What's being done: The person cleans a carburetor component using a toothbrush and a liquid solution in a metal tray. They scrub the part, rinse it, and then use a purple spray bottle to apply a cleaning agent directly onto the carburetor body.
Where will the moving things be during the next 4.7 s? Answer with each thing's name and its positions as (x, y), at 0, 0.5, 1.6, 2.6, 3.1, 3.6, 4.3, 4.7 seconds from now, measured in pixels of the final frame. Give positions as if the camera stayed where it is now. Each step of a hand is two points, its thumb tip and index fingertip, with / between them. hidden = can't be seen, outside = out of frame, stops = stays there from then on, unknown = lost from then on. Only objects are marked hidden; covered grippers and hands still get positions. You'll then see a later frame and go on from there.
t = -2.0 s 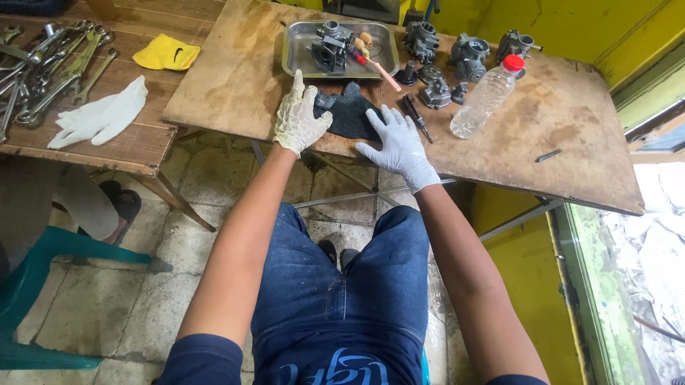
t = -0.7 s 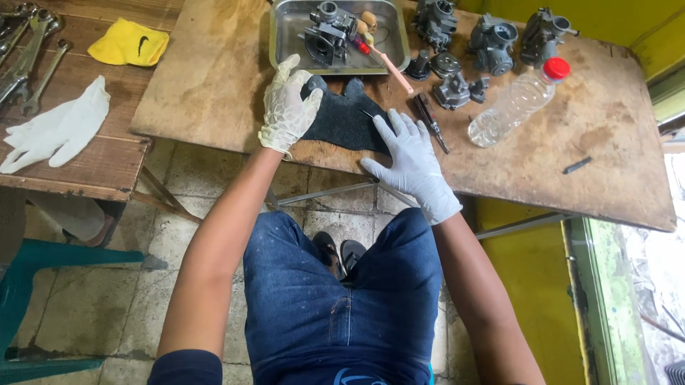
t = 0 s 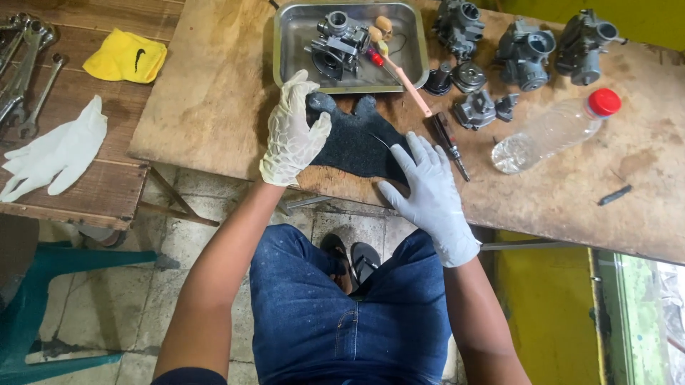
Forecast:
tan carburetor float: (380, 30) (380, 30) (380, 30) (380, 30) hidden hidden (381, 44) (351, 132)
left hand: (322, 115)/(315, 87) (309, 112)/(311, 84) (311, 109)/(301, 80) (314, 102)/(276, 50) (312, 100)/(273, 53) (311, 99)/(268, 54) (297, 92)/(258, 61) (301, 95)/(263, 59)
right hand: (380, 184)/(393, 146) (391, 181)/(387, 160) (376, 158)/(379, 147) (422, 91)/(418, 73) (383, 18)/(376, 21) (378, 22)/(386, 44) (392, 34)/(388, 47) (351, 133)/(358, 128)

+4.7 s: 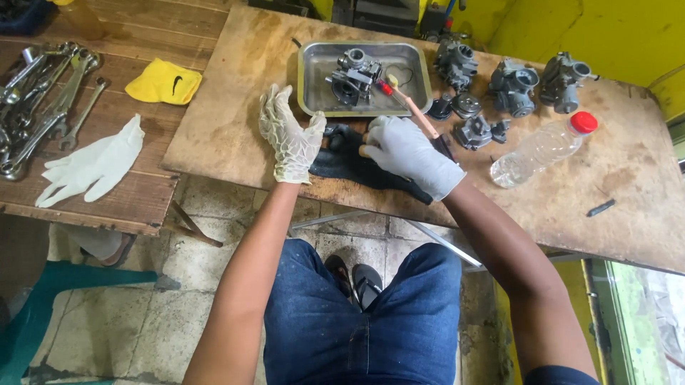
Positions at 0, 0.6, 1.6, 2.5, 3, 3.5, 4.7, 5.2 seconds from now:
open grey carburetor body: (354, 77) (354, 77) (354, 77) (345, 87) (342, 102) (325, 137) (330, 145) (330, 145)
left hand: (320, 118)/(290, 87) (321, 118)/(290, 89) (317, 115)/(289, 91) (315, 112)/(286, 91) (299, 103)/(283, 89) (272, 104)/(274, 90) (288, 100)/(290, 92) (290, 99)/(290, 91)
right hand: (364, 152)/(370, 148) (363, 163)/(365, 138) (380, 52)/(381, 52) (356, 99)/(359, 74) (354, 120)/(369, 95) (336, 157)/(350, 141) (382, 152)/(364, 131) (383, 152)/(380, 137)

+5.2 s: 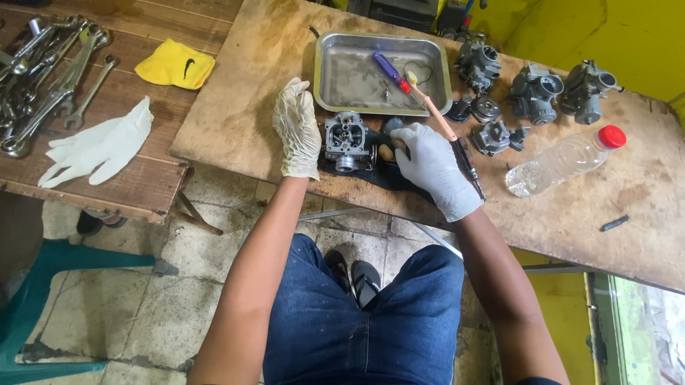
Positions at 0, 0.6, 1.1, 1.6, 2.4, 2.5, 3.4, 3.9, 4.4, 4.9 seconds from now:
pink toothbrush: (432, 108) (432, 108) (432, 108) (432, 108) (432, 108) (432, 108) (435, 61) (431, 42) (412, 30) outside
left hand: (307, 92)/(307, 83) (308, 90)/(308, 83) (307, 91)/(308, 83) (300, 94)/(305, 84) (344, 41)/(357, 39) (365, 40)/(377, 43) (350, 61)/(360, 54) (348, 68)/(351, 53) (344, 56)/(351, 43) (339, 57)/(345, 43)
right hand: (397, 151)/(395, 136) (413, 107)/(412, 102) (425, 81)/(411, 92) (417, 163)/(419, 161) (427, 116)/(434, 97) (431, 120)/(437, 98) (449, 118)/(451, 104) (440, 108)/(447, 98) (435, 103)/(437, 93) (400, 88)/(405, 85)

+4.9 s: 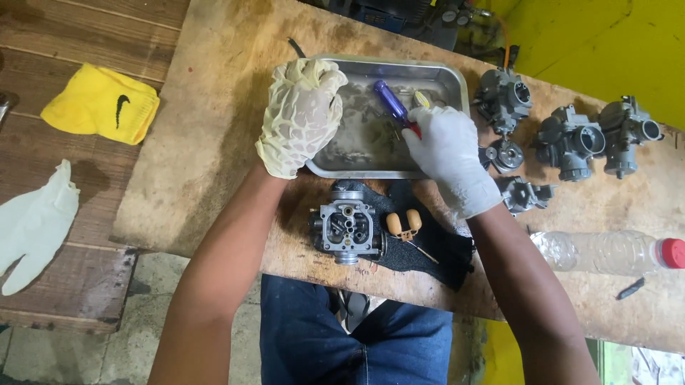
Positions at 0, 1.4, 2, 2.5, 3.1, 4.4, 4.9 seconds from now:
purple screwdriver handle: (391, 102) (465, 95) (494, 111) (508, 124) (497, 127) (492, 134) (492, 135)
screwdriver shaft with red collar: (414, 129) (441, 135) (443, 137) (457, 143) stops
left hand: (332, 97)/(341, 81) (339, 102)/(344, 86) (381, 144)/(392, 124) (420, 154)/(414, 102) (394, 157)/(418, 102) (383, 158)/(377, 169) (390, 162)/(394, 168)
right hand: (407, 130)/(413, 123) (446, 127)/(445, 106) (452, 130)/(470, 102) (463, 138)/(486, 114) (458, 141)/(481, 117) (461, 146)/(467, 132) (459, 146)/(478, 120)

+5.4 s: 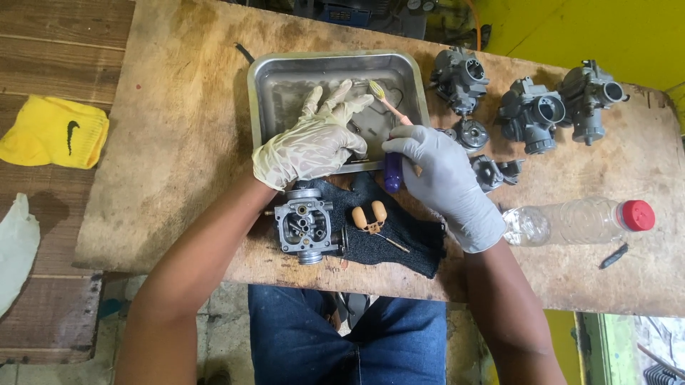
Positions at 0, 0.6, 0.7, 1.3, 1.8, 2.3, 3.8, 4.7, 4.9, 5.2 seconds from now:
purple screwdriver handle: (393, 171) (389, 168) (389, 167) (384, 164) (372, 159) (372, 179) stops
screwdriver shaft with red collar: (400, 133) (393, 136) (392, 135) hidden hidden (386, 129) stops
left hand: (353, 156)/(367, 154) (361, 160)/(365, 162) (367, 162)/(368, 162) (352, 140)/(355, 138) (334, 146)/(338, 144) (353, 173)/(357, 173) (227, 174)/(223, 158) stops
right hand: (404, 155)/(387, 151) (407, 154)/(387, 150) (406, 153)/(387, 149) (402, 153)/(382, 140) (389, 147)/(380, 130) (381, 183)/(377, 159) (322, 217)/(315, 215) (397, 216)/(393, 206) (403, 232)/(404, 219) (404, 214)/(403, 201)

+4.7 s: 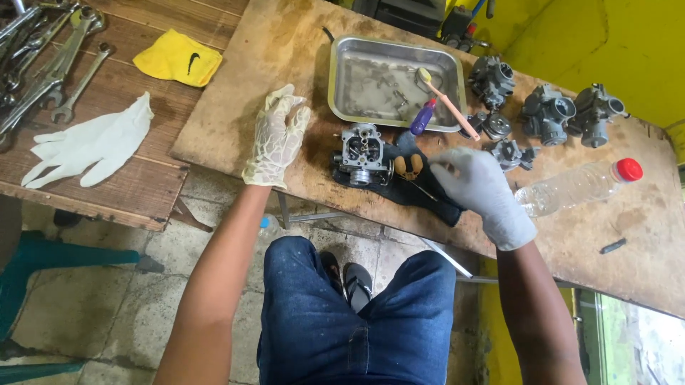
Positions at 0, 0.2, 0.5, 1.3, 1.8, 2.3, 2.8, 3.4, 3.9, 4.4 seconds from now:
purple screwdriver handle: (422, 120) (422, 120) (422, 120) (474, 129) (525, 164) (543, 186) (514, 182) (497, 149) (570, 136) (511, 171)
screwdriver shaft with red collar: (432, 103) (432, 103) (432, 103) (448, 113) (479, 147) (483, 168) (454, 182) (454, 168) (447, 193) (424, 169)
left hand: (306, 112)/(304, 99) (307, 111)/(305, 100) (306, 112)/(304, 101) (299, 109)/(298, 99) (298, 97)/(298, 88) (444, 186)/(459, 156) (441, 192)/(440, 164) (452, 182)/(441, 173) (444, 200)/(442, 220) (428, 175)/(452, 171)
right hand: (432, 171)/(430, 161) (434, 187)/(436, 177) (436, 174)/(438, 162) (476, 135)/(493, 115) (528, 169)/(547, 154) (549, 191)/(559, 176) (519, 185)/(521, 166) (503, 138)/(495, 123) (589, 123)/(588, 105) (516, 165)/(516, 145)

